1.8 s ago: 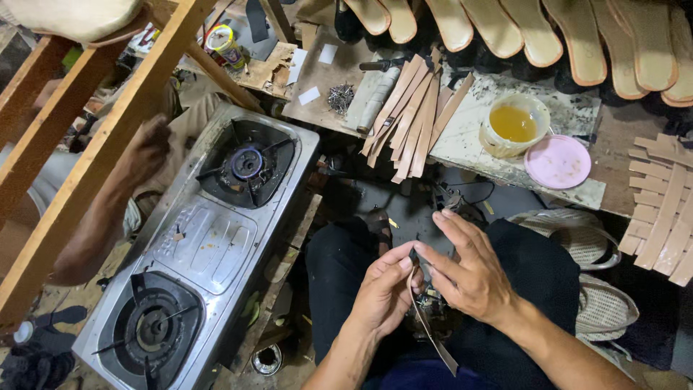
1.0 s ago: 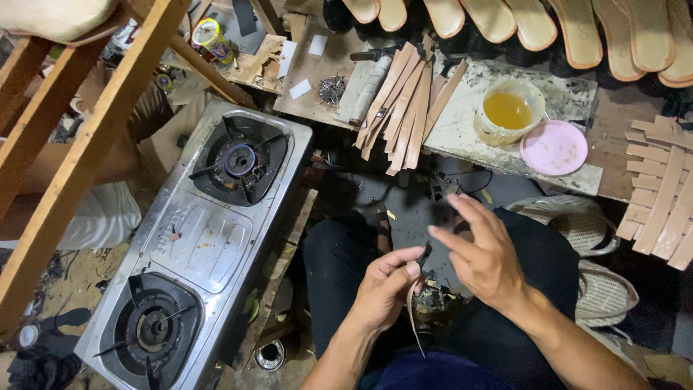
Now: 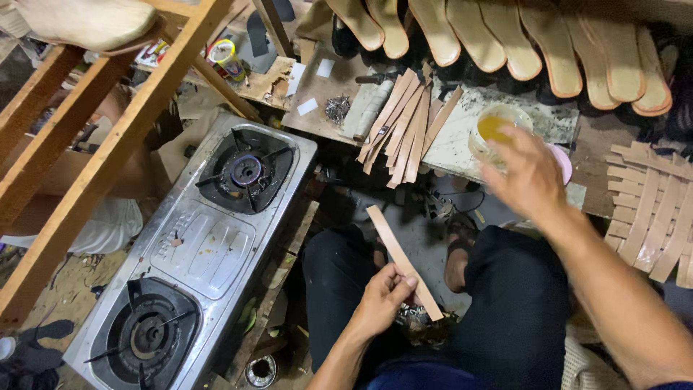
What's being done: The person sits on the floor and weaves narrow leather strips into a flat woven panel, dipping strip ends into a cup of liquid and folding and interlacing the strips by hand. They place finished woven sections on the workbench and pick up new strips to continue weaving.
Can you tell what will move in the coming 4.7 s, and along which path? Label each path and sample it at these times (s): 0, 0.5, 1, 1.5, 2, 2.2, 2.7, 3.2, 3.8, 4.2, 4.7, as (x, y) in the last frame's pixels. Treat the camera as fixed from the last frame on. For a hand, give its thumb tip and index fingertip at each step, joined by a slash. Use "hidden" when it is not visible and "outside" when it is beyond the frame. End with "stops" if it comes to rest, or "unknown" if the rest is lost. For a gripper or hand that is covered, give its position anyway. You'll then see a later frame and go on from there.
tan leather strip with black tip: (403, 261) (374, 248) (376, 236) (380, 237) (388, 241) (407, 240) (500, 286) outside outside (647, 160) (647, 160)
left hand: (414, 281)/(416, 280) (392, 262)/(396, 258) (399, 251)/(402, 243) (404, 255)/(405, 248) (400, 255)/(406, 249) (420, 274)/(424, 270) (432, 311)/(436, 305) (424, 311)/(428, 303) (413, 299)/(418, 293) (420, 293)/(423, 290) (404, 293)/(408, 288)
right hand: (482, 169)/(492, 145) (473, 196)/(482, 189) (446, 275)/(421, 253) (444, 274)/(418, 261) (458, 277)/(436, 261) (453, 273)/(452, 242) (487, 271)/(524, 216) outside outside (596, 201)/(618, 166) (416, 182)/(434, 145)

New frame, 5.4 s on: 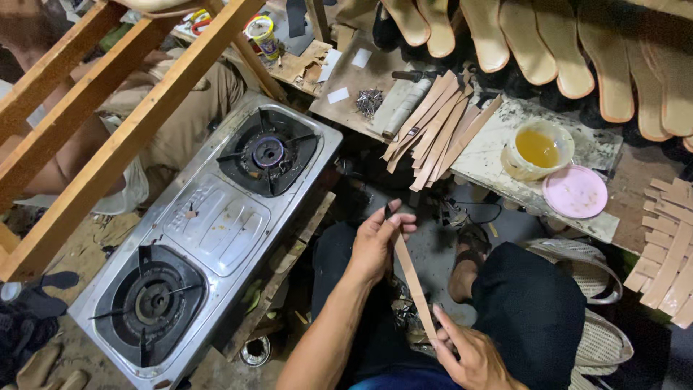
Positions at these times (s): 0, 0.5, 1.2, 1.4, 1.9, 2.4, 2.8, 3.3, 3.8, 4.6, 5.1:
tan leather strip with black tip: (413, 280) (388, 306) (395, 318) (408, 319) (411, 318) (415, 317) (410, 321) (416, 319) (410, 305) (420, 284) (395, 258)
left hand: (396, 217)/(401, 202) (396, 253)/(399, 254) (408, 281)/(411, 281) (429, 286)/(433, 287) (423, 282)/(429, 282) (423, 278)/(432, 272) (427, 289)/(435, 278) (426, 288)/(437, 278) (409, 267)/(416, 254) (426, 299)/(430, 295) (408, 273)/(409, 273)
right hand: (436, 346)/(439, 303) (480, 259)/(487, 231) (516, 189)/(532, 190) (450, 288)/(447, 253) (450, 277)/(447, 254) (454, 295)/(437, 270) (458, 289)/(441, 270) (458, 298)/(439, 276) (435, 310)/(441, 275) (521, 188)/(538, 167) (499, 218)/(509, 216)

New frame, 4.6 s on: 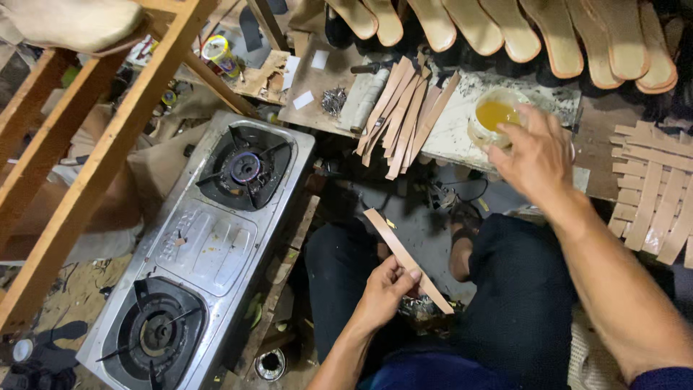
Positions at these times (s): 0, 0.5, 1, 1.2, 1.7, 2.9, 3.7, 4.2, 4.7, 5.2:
tan leather strip with black tip: (408, 261) (380, 240) (381, 230) (385, 234) (389, 241) outside outside (654, 161) stops
tan leather strip with black tip: (437, 109) (437, 109) (437, 109) (437, 109) (437, 109) (437, 109) (437, 109) (437, 109) (437, 109) (423, 223)
left hand: (417, 275)/(421, 270) (397, 254)/(399, 253) (403, 245)/(406, 244) (403, 246)/(406, 245) (395, 246)/(403, 241) (442, 317)/(445, 310) (430, 319)/(435, 311) (439, 312)/(447, 304) (428, 313)/(433, 305) (409, 244)/(408, 227)
right hand: (489, 151)/(501, 127) (472, 183)/(480, 180) (446, 273)/(425, 249) (442, 272)/(422, 253) (457, 272)/(437, 257) outside outside (565, 201)/(587, 165) (420, 159)/(440, 128) (445, 272)/(442, 235)

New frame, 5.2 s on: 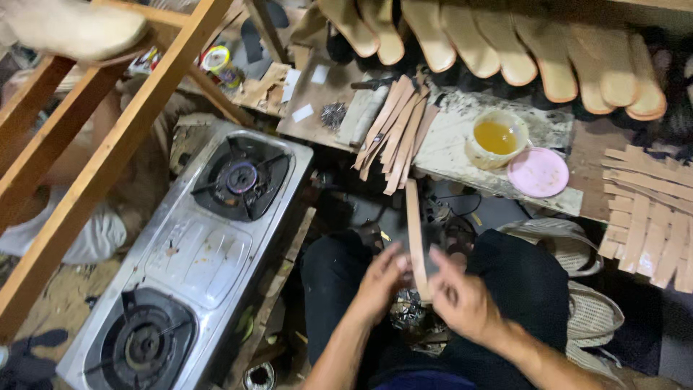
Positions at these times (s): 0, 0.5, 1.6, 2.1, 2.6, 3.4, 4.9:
tan leather strip with black tip: (416, 238) (394, 283) (401, 317) (403, 306) (416, 320) (416, 327) (380, 256)
left hand: (402, 259)/(401, 241) (376, 225)/(378, 222) (404, 278)/(413, 269) (398, 266)/(409, 253) (406, 268)/(418, 253) (409, 275)/(421, 263) (392, 263)/(398, 264)
right hand: (436, 287)/(434, 251) (433, 325)/(422, 284) (474, 168)/(493, 140) (460, 233)/(459, 223) (439, 276)/(421, 256) (451, 261)/(439, 239) (463, 230)/(462, 212)

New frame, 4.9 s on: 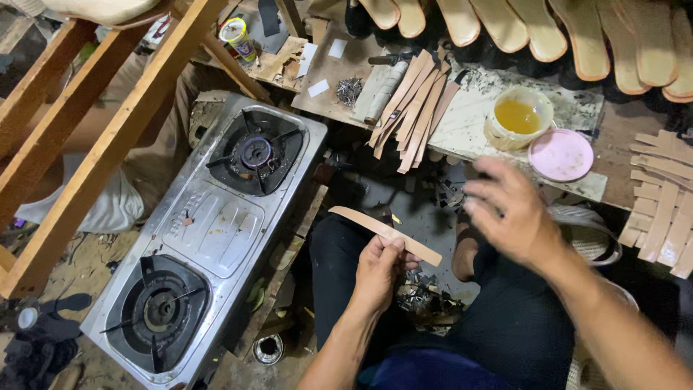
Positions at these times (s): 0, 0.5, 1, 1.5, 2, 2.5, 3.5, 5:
tan leather strip with black tip: (387, 232) (390, 226) (394, 227) (404, 234) (460, 284) (488, 317) outside (683, 204)
left hand: (399, 241)/(404, 241) (408, 236)/(414, 238) (401, 232)/(409, 231) (408, 241)/(417, 239) (456, 322)/(445, 322) (471, 351)/(466, 345) (423, 305)/(425, 297) (411, 275)/(412, 289)
right hand: (473, 209)/(473, 192) (453, 267)/(435, 243) (457, 267)/(436, 247) (471, 258)/(459, 237) (499, 266)/(526, 212) (517, 297)/(541, 237) outside (419, 164)/(445, 118)

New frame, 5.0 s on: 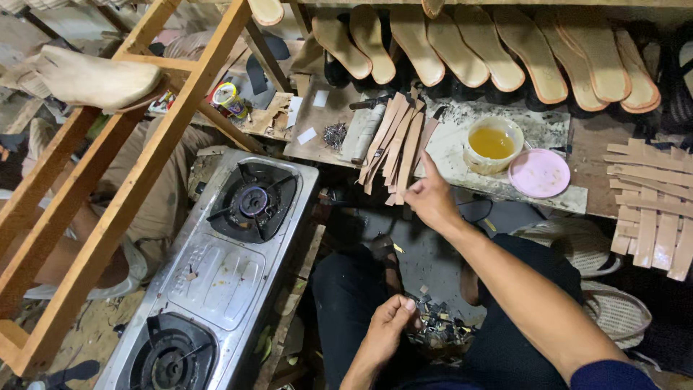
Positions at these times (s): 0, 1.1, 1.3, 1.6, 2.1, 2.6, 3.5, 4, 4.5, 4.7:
tan leather strip with black tip: (409, 155) (405, 329) (396, 330) (411, 325) (420, 330) (428, 335) (404, 269) (391, 263) (401, 271) (414, 269)
left hand: (411, 302)/(414, 316) (408, 288)/(415, 291) (401, 290)/(407, 282) (414, 284)/(417, 271) (422, 286)/(428, 271) (430, 293)/(437, 279) (412, 277)/(415, 278) (411, 275)/(414, 276) (403, 273)/(410, 274) (426, 284)/(431, 281)
right hand: (404, 192)/(422, 148) (477, 177)/(490, 146) (484, 171)/(496, 144) (476, 227)/(475, 210) (454, 273)/(437, 255) (468, 265)/(445, 248) (454, 286)/(448, 262) (457, 304)/(435, 288) (469, 301)/(448, 289) (473, 294)/(467, 270)

